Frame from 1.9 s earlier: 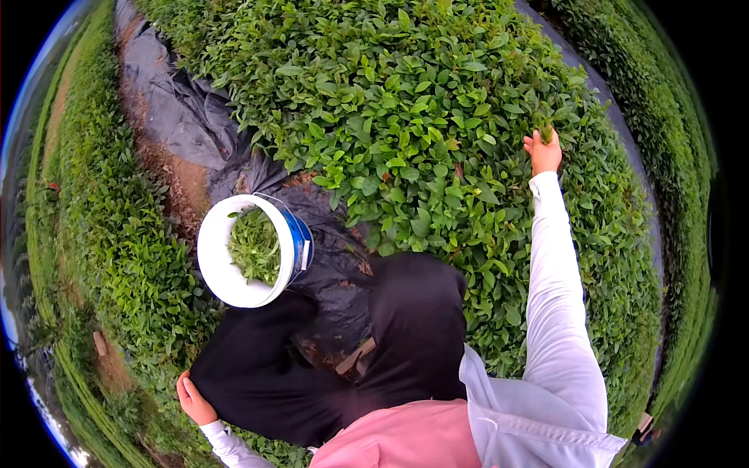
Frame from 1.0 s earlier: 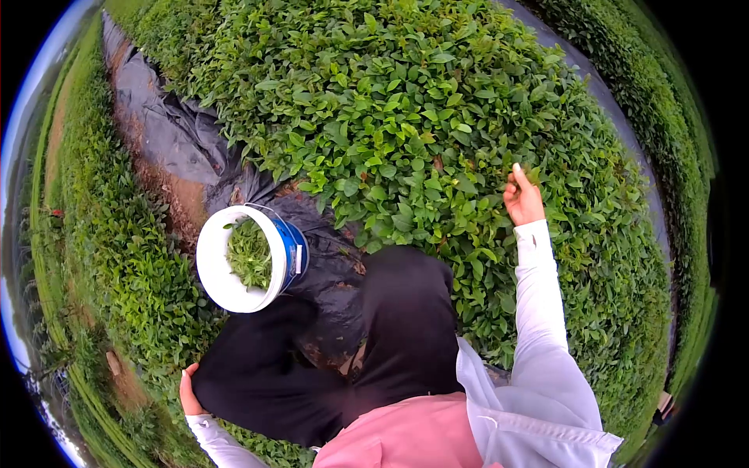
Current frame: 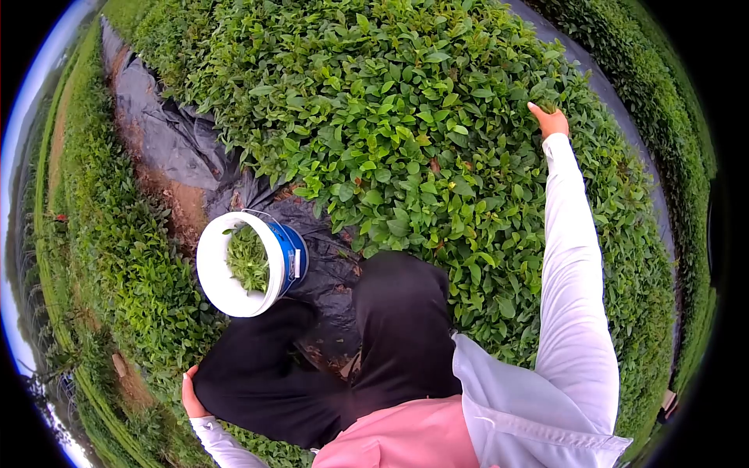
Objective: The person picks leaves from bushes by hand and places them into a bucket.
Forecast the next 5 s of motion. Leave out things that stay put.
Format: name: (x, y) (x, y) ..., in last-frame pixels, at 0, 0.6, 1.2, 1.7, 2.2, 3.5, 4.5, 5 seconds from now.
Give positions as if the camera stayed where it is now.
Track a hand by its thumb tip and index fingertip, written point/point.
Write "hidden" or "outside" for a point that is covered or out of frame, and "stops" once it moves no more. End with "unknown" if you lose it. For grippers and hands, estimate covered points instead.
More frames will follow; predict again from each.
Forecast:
handful of green tea leaves: (548, 106) (555, 110) (500, 144) (544, 178) (504, 156) (588, 191) (586, 157) (534, 202)
right hand: (534, 107)/(543, 109) (541, 102)/(544, 106) (484, 146)/(484, 143) (529, 171)/(526, 177) (491, 158)/(493, 158) (593, 188)/(594, 186) (577, 153)/(582, 150) (520, 204)/(517, 201)

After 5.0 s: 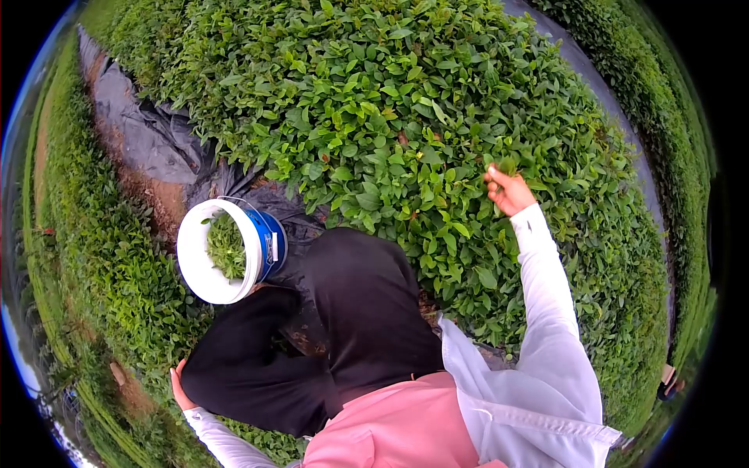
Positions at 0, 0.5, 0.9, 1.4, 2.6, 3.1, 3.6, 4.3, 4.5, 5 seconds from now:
handful of green tea leaves: (507, 167) (574, 126) (534, 164) (549, 118) (556, 172) (531, 147) (480, 186) (568, 230) (566, 223) (568, 251)
left hand: (171, 369)/(186, 358) (170, 371)/(186, 360) (169, 368)/(185, 357) (170, 369)/(186, 358) (166, 361)/(184, 350) (169, 367)/(185, 356) (172, 375)/(188, 363) (178, 385)/(191, 371) (179, 387)/(192, 374) (176, 380)/(190, 369)
right hand: (492, 170)/(489, 168) (566, 124)/(571, 123) (524, 162)/(522, 157) (541, 118)/(551, 119) (544, 167)/(543, 164) (519, 142)/(520, 145) (464, 190)/(462, 185) (559, 227)/(563, 223) (555, 217)/(558, 217) (554, 245)/(555, 244)

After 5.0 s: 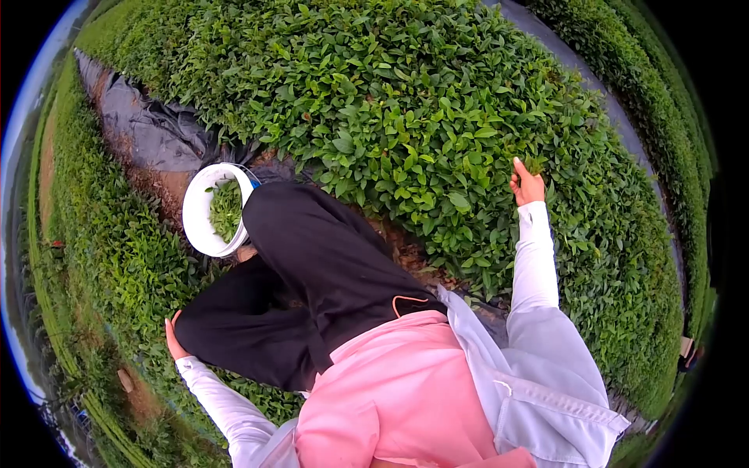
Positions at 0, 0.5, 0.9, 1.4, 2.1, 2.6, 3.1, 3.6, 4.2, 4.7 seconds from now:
handful of green tea leaves: (532, 166) (503, 149) (522, 195) (528, 172) (439, 149) (397, 126) (328, 120) (290, 143) (309, 100) (193, 223)
left hand: (167, 319)/(182, 310) (168, 327)/(182, 318) (168, 323)/(183, 316) (169, 329)/(182, 320) (167, 329)/(178, 318) (169, 335)/(180, 324) (164, 324)/(177, 315) (164, 323)/(176, 313) (161, 308)/(174, 299) (160, 296)/(176, 287)
right hand: (517, 162)/(519, 163) (491, 153)/(494, 152) (514, 187)/(512, 189) (518, 166)/(517, 170) (421, 152)/(424, 152) (388, 135)/(392, 131) (316, 130)/(319, 128) (282, 152)/(285, 152) (299, 105)/(301, 105) (205, 226)/(198, 193)

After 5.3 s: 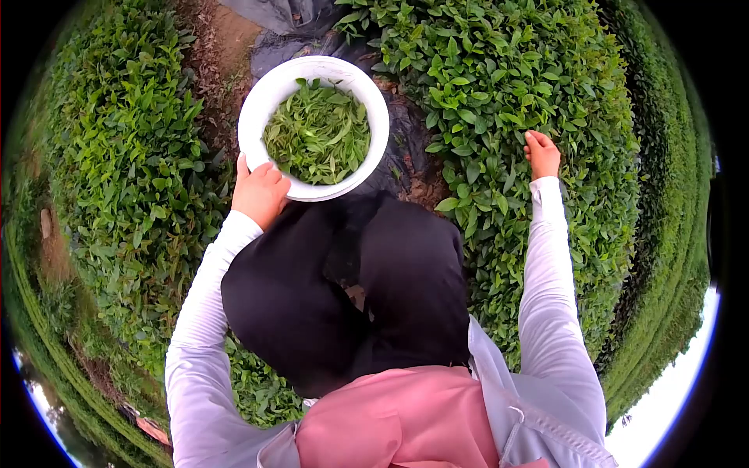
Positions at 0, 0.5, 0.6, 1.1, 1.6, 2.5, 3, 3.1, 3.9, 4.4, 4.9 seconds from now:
white and blue plastic bucket: (314, 128) (258, 55) stops
small bunch of green tea leaves: hidden hidden hidden hidden (459, 83) (410, 58) (414, 74) (425, 67) (385, 65) (397, 70) (410, 31)
left hand: (283, 198)/(283, 186) (273, 113)/(262, 104) (281, 107)/(270, 99) (294, 95)/(282, 95) stops
right hand: (528, 134)/(527, 132) (515, 99)/(516, 100) (500, 106)/(499, 110) (452, 114)/(453, 117) (451, 86)/(455, 83) (402, 62)/(409, 50) (397, 77)/(403, 73) (407, 65)/(416, 66) (389, 49)/(382, 53) (386, 60)/(386, 60) (395, 30)/(396, 33)

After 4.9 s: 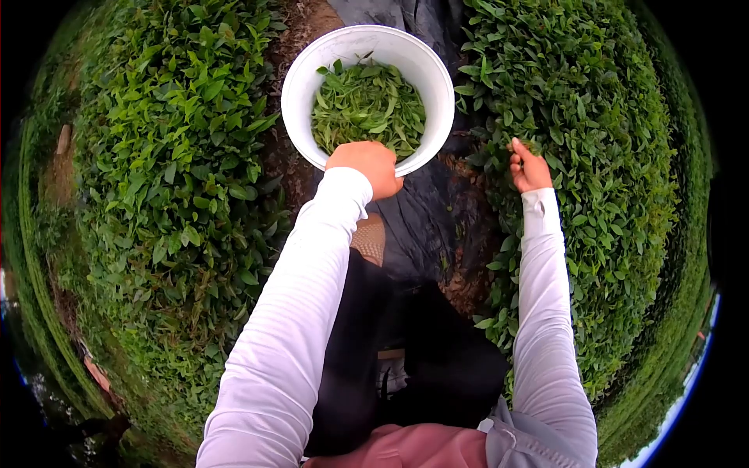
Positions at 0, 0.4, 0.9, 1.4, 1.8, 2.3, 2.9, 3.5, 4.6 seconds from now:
small bunch of green tea leaves: (529, 149) (554, 117) (545, 122) (568, 111) (551, 111) (552, 96) (475, 58) hidden hidden
left hand: (397, 180)/(382, 174) (396, 178)/(384, 170) (397, 176)/(384, 169) (396, 178)/(383, 169) (397, 177)/(385, 170) (399, 181)/(386, 172) (398, 176)/(386, 170) (417, 178)/(392, 168) (432, 166)/(414, 161)
right hand: (516, 141)/(515, 142) (540, 107)/(545, 108) (536, 113)/(536, 112) (553, 105)/(557, 104) (531, 105)/(539, 111) (536, 92)/(540, 89) (446, 60)/(450, 51) (532, 175)/(530, 173) (514, 119)/(522, 115)

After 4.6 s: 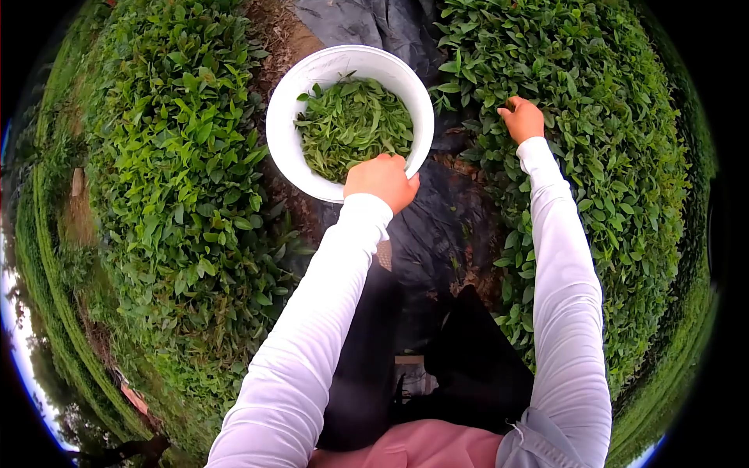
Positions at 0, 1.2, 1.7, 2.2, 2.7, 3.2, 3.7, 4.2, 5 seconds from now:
right hand: (500, 110)/(509, 104) (491, 98)/(498, 94) (501, 101)/(504, 101) (419, 113)/(423, 110) (555, 106)/(553, 103) (521, 147)/(528, 152) (528, 135)/(527, 129) (499, 163)/(504, 161) (560, 118)/(568, 111)

